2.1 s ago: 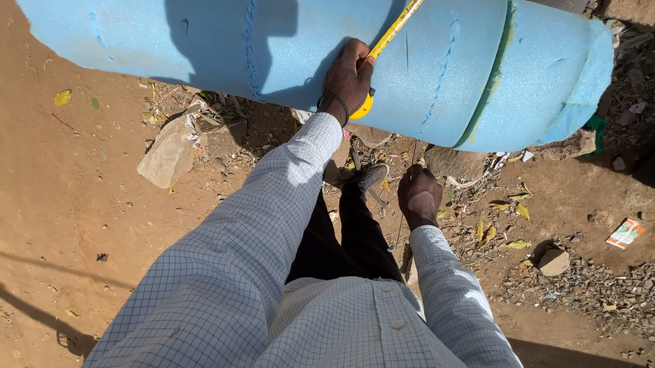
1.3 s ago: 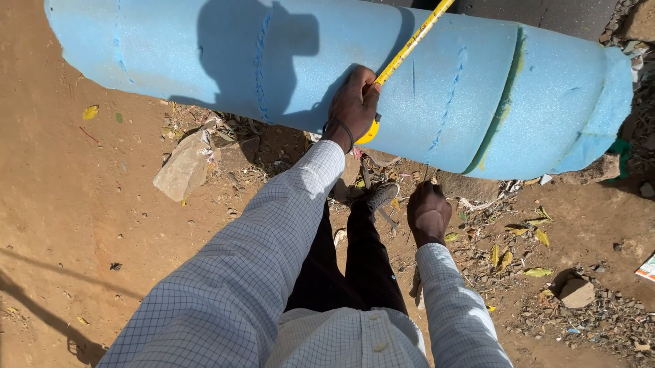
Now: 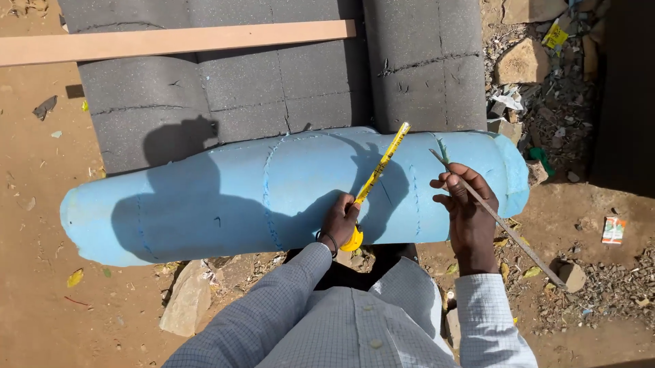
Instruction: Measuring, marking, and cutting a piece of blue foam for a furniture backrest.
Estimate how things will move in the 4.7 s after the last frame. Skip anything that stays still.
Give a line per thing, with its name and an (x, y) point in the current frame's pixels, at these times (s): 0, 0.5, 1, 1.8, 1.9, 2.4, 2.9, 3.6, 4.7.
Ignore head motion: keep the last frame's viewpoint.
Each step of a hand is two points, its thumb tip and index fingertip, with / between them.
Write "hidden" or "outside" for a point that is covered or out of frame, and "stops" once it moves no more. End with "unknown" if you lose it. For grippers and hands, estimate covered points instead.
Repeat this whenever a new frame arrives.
yellow tape measure: (352, 239) (361, 209) (345, 158) stops
metal hacksaw blade: (498, 220) (486, 159) (437, 110) (411, 101) (413, 99) (412, 106) (418, 96) (434, 110) (458, 140)
left hand: (357, 203)/(356, 204) (350, 177)/(348, 179) (343, 155)/(343, 159) (348, 159)/(348, 163) (347, 158)/(348, 163) (346, 158)/(347, 163) (348, 157)/(348, 161) stops
right hand: (452, 177)/(451, 165) (447, 132)/(437, 138) (411, 114)/(406, 121) (397, 120)/(399, 132) (400, 116)/(399, 129) (406, 119)/(407, 130) (408, 114)/(405, 131) (413, 117)/(408, 125) (424, 130)/(414, 135)

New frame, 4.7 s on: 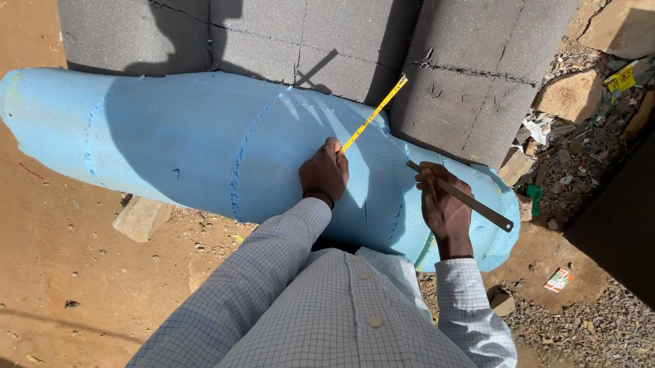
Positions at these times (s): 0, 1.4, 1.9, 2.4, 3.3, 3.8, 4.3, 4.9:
yellow tape measure: (342, 153) (343, 182) (340, 186) (339, 188) (301, 197) (308, 197) (212, 191) (244, 169)
metal hacksaw blade: (460, 195) (427, 200) (420, 263) (414, 315) (440, 237) (438, 172) (437, 179) (438, 189)
left hand: (342, 154)/(341, 155) (343, 148)/(340, 150) (343, 149)/(341, 150) (342, 152)/(340, 152) (299, 194)/(298, 197) (305, 196)/(303, 198) (223, 174)/(218, 173) (234, 171)/(227, 173)
right hand: (430, 170)/(418, 166) (414, 173)/(410, 162) (414, 226)/(410, 208) (401, 269)/(396, 252) (390, 244)/(400, 239) (401, 209)/(407, 211) (407, 205)/(413, 208) (415, 203)/(419, 210)

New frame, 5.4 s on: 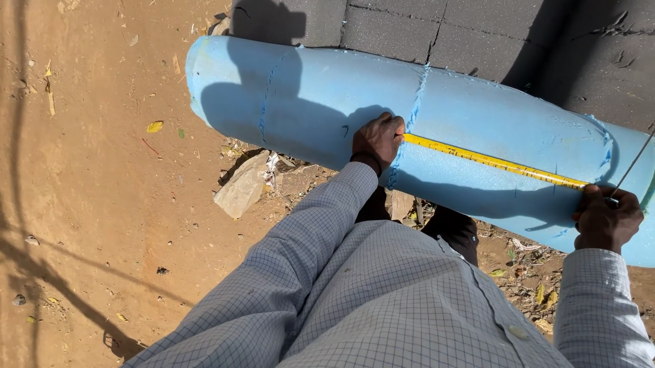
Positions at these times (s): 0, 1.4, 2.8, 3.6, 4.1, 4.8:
yellow tape measure: (403, 138) (405, 143) (265, 108) (274, 176) (333, 141) (341, 105)
metal hacksaw blade: (635, 162) (603, 154) (391, 112) (526, 86) (523, 133) (531, 124)
left hand: (396, 138)/(398, 136) (397, 136)/(400, 142) (265, 104)/(265, 107) (302, 157)/(303, 157) (336, 107)/(333, 107) (342, 99)/(339, 97)
right hand: (591, 184)/(598, 189) (594, 185)/(596, 179) (412, 132)/(417, 134) (511, 120)/(511, 125) (520, 158)/(519, 165) (520, 148)/(519, 168)

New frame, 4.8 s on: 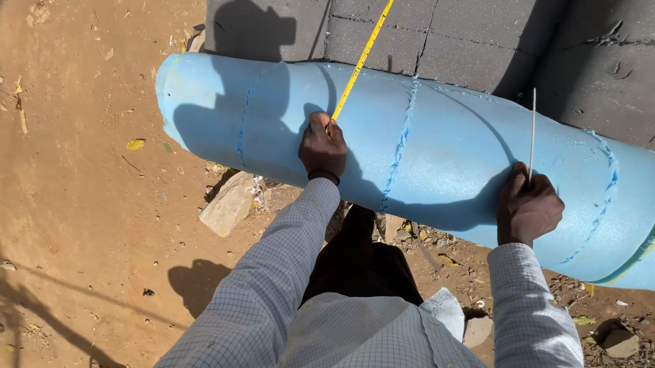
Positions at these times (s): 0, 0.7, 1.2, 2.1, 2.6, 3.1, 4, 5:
yellow tape measure: (330, 131) (327, 127) (336, 154) (331, 156) (344, 144) (304, 105) (271, 93) (290, 91)
metal hacksaw blade: (532, 143) (532, 130) (532, 149) (547, 192) (491, 111) (449, 50) (371, 48) (354, 43)
left hand: (330, 124)/(328, 122) (329, 121)/(325, 124) (330, 130)/(328, 129) (323, 111)/(320, 118) (329, 98)/(326, 104) (296, 60)/(292, 65) (276, 59)/(278, 61) (288, 48)/(294, 59)
right hand: (521, 169)/(521, 190) (523, 158)/(524, 177) (526, 173)/(516, 195) (543, 183)/(531, 213) unknown

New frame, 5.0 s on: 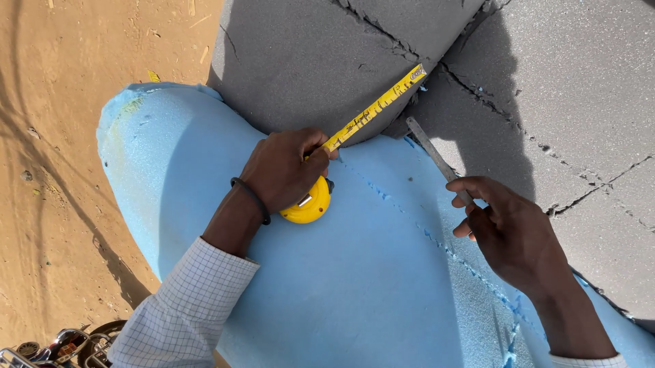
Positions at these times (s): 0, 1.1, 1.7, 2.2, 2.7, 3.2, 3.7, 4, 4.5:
yellow tape measure: (308, 200) (415, 116) stops
metal hacksaw blade: (450, 176) (466, 204) (425, 207) (460, 224) (436, 197) (418, 194) (427, 193) (454, 191) (464, 199)
left hand: (326, 150)/(331, 166) (356, 123)/(357, 124) (329, 148)/(333, 156) (332, 149)/(338, 153) (334, 148)/(338, 153) (347, 141)/(333, 153) (345, 134)/(333, 151) (346, 133)/(336, 149) (347, 134)/(341, 147)
right hand: (474, 208)/(448, 192) (490, 228)/(475, 193) (454, 225)/(418, 198) (460, 197)/(438, 170) (454, 209)/(435, 190) (412, 198)/(384, 172) (409, 196)/(377, 182) (411, 185)/(382, 177) (421, 194)/(391, 186)

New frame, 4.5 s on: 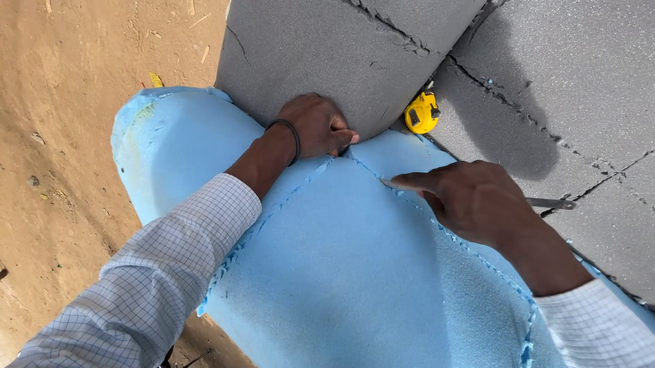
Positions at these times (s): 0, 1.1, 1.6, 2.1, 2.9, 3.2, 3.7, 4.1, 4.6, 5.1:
metal hacksaw blade: (473, 194) (492, 230) (504, 244) (514, 256) (570, 289) (544, 283) (576, 314) (636, 337) outside outside
left hand: (354, 132)/(348, 145) (356, 135)/(338, 150) (389, 184)/(375, 157) (450, 249)/(431, 186) (448, 249)/(432, 185) (448, 249)/(430, 187) (446, 248)/(431, 184) (519, 325)/(499, 247) (522, 312)/(507, 247) (520, 311)/(505, 247)
right hand: (429, 190)/(399, 183) (444, 216)/(440, 211) (462, 227)/(449, 221) (470, 244)/(446, 221) (520, 281)/(486, 248) (504, 270)/(466, 242) (526, 297)/(493, 264) (585, 321)/(559, 295) (588, 325)/(577, 316) (614, 349)/(602, 337)

